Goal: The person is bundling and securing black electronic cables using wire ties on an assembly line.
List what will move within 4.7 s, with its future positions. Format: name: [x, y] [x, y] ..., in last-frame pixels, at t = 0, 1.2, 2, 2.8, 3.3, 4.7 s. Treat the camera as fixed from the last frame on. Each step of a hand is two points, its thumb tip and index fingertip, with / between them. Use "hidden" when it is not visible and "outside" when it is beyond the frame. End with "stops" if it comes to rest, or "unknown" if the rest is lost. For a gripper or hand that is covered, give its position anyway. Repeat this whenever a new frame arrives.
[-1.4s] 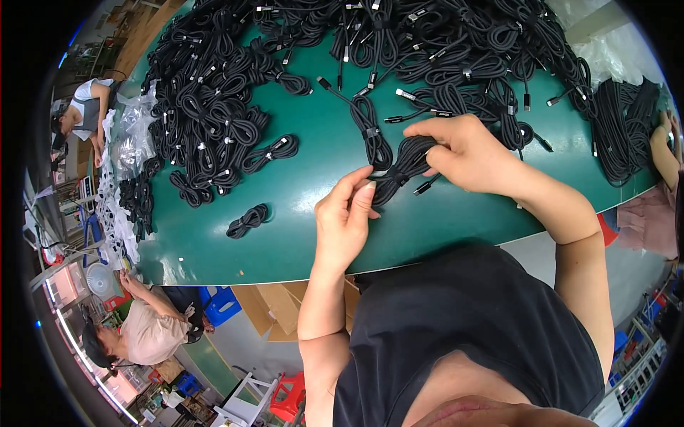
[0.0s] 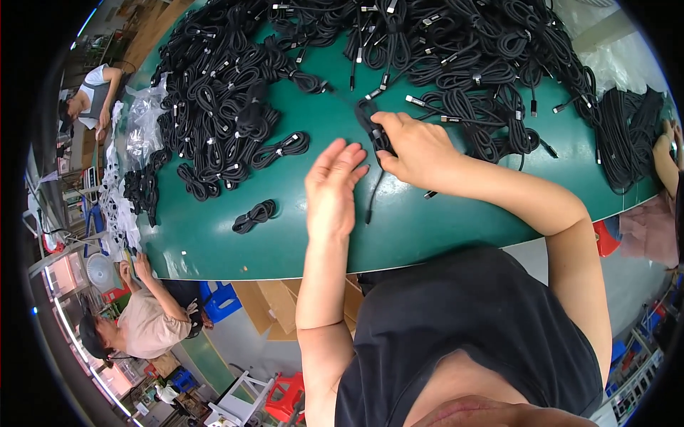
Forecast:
coiled black cable: [376, 133] [395, 162] [356, 170] [392, 187] [401, 198] [420, 174]
left hand: [346, 151]/[344, 140] [405, 195]/[387, 155] [350, 176]/[352, 157] [380, 179]/[403, 183] [393, 173]/[417, 182] [381, 171]/[415, 176]
right hand: [382, 150]/[383, 117] [409, 200]/[409, 175] [420, 182]/[423, 171] [433, 172]/[422, 158] [429, 197]/[433, 182] [435, 157]/[427, 135]

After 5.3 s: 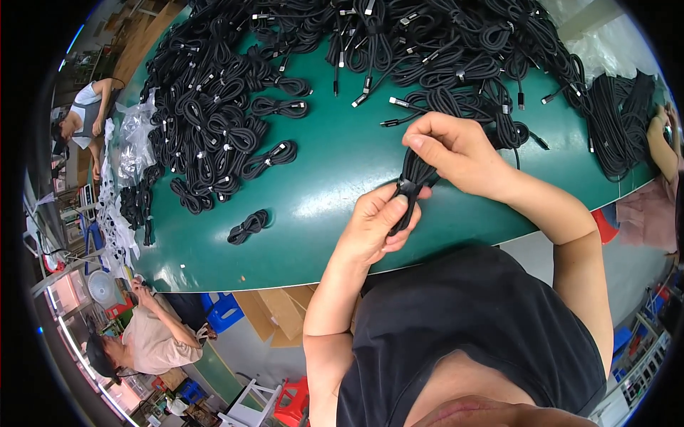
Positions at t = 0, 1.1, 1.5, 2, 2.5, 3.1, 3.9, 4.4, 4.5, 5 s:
coiled black cable: [410, 184] [403, 170] [412, 200] hidden hidden hidden [413, 112] [205, 109] [210, 119] [242, 171]
left hand: [401, 190]/[422, 198] [379, 177]/[402, 184] [350, 178]/[407, 196] [356, 151]/[386, 175] [403, 145]/[423, 182] [358, 129]/[377, 166] [403, 128]/[416, 118] [195, 129]/[220, 104] [172, 136]/[201, 107] [325, 98]/[338, 91]
right hand: [414, 141]/[409, 142] [413, 148]/[408, 138] [407, 169]/[412, 158] [357, 187]/[342, 179] [393, 163]/[381, 161] [355, 277]/[328, 246] [476, 19]/[446, 12] [438, 44]/[428, 40] [418, 64]/[419, 58] [370, 78]/[371, 62]

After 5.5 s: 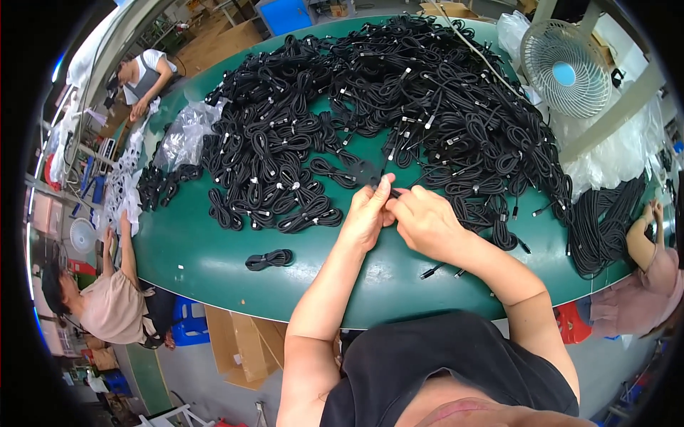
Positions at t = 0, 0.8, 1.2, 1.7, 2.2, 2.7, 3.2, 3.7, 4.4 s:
coiled black cable: [379, 184] [375, 184] [394, 191] [396, 200] [409, 189] [377, 191] [386, 196] [398, 201] [408, 212]
left hand: [385, 180]/[396, 181] [373, 187]/[395, 181] [394, 196]/[410, 189] [384, 199]/[412, 205] [396, 203]/[406, 182] [352, 190]/[368, 166] [380, 198]/[386, 167] [391, 208]/[396, 187] [396, 206]/[429, 201]
right hand: [402, 218]/[392, 206] [414, 211]/[417, 204] [412, 212]/[417, 203] [417, 209]/[423, 167] [427, 179]/[433, 158] [405, 219]/[403, 191] [410, 214]/[407, 197] [411, 214]/[418, 204] [427, 185]/[428, 149]

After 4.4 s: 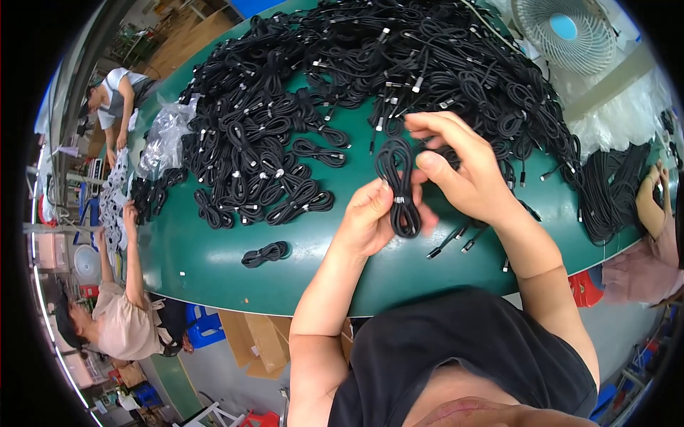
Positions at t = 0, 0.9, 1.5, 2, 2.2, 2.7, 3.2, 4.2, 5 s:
coiled black cable: [400, 192] [401, 177] [411, 175] [434, 182] [377, 147] hidden hidden hidden hidden
coiled black cable: hidden hidden hidden hidden hidden [432, 130] [412, 186] [392, 187] [368, 215]
left hand: [384, 188]/[423, 176] [393, 182]/[407, 169] [384, 181]/[407, 167] [423, 198]/[425, 177] [357, 165]/[367, 154] [330, 160]/[340, 151] [411, 204]/[419, 177] [387, 182]/[406, 169] [372, 230]/[368, 188]
right hand: [417, 161]/[416, 118] [424, 154]/[405, 117] [426, 128]/[404, 120] [446, 113]/[426, 103] [448, 106]/[439, 95] [429, 160]/[412, 143] [425, 141]/[415, 140] [403, 166]/[416, 170] [415, 224]/[429, 211]

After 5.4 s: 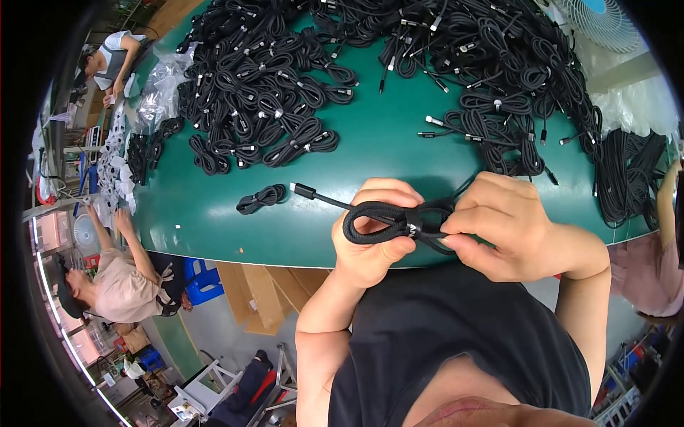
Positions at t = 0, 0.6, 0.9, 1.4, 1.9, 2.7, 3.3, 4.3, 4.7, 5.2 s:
coiled black cable: [406, 222] [412, 221] [405, 209] [422, 199] [433, 194] [397, 185] [405, 188] [410, 180] [428, 188] [436, 185]
left hand: [415, 249]/[408, 201] [418, 243]/[413, 206] [408, 222]/[410, 194] [426, 216]/[425, 190] [404, 194]/[440, 195] [392, 198]/[394, 156] [413, 202]/[408, 169] [399, 178]/[415, 164] [422, 206]/[427, 178] [427, 197]/[436, 177]
right hand: [455, 239]/[460, 227] [452, 237]/[458, 229] [450, 227]/[456, 220] [446, 222]/[451, 212] [442, 175]/[437, 155] [446, 206]/[449, 181] [443, 213]/[445, 202] [431, 207]/[444, 166] [445, 183]/[424, 148] [452, 164]/[430, 135]

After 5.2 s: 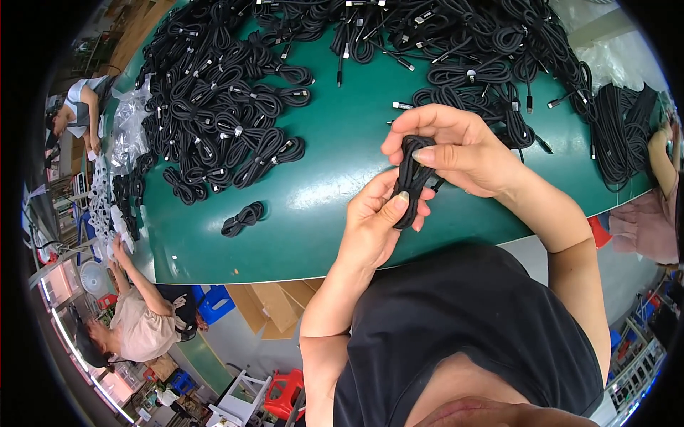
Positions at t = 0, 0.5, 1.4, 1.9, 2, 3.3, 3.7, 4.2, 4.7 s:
coiled black cable: [411, 181] [425, 169] [429, 166] [409, 159] [407, 162] hidden hidden hidden hidden
coiled black cable: hidden hidden hidden hidden hidden [477, 142] [482, 147] [395, 144] [412, 159]
left hand: [404, 195]/[413, 168] [409, 181]/[431, 178] [413, 177]/[447, 177] [396, 167]/[424, 163] [394, 170]/[422, 164] [421, 163]/[426, 150] [440, 150]/[453, 138] [378, 140]/[386, 108] [430, 180]/[405, 132]
right hand: [424, 159]/[394, 128] [413, 94]/[391, 94] [422, 64]/[401, 90] [433, 57]/[390, 79] [407, 117]/[390, 129] [466, 142]/[467, 127] [577, 173]/[574, 153] [460, 188]/[456, 172] [444, 189]/[449, 181]

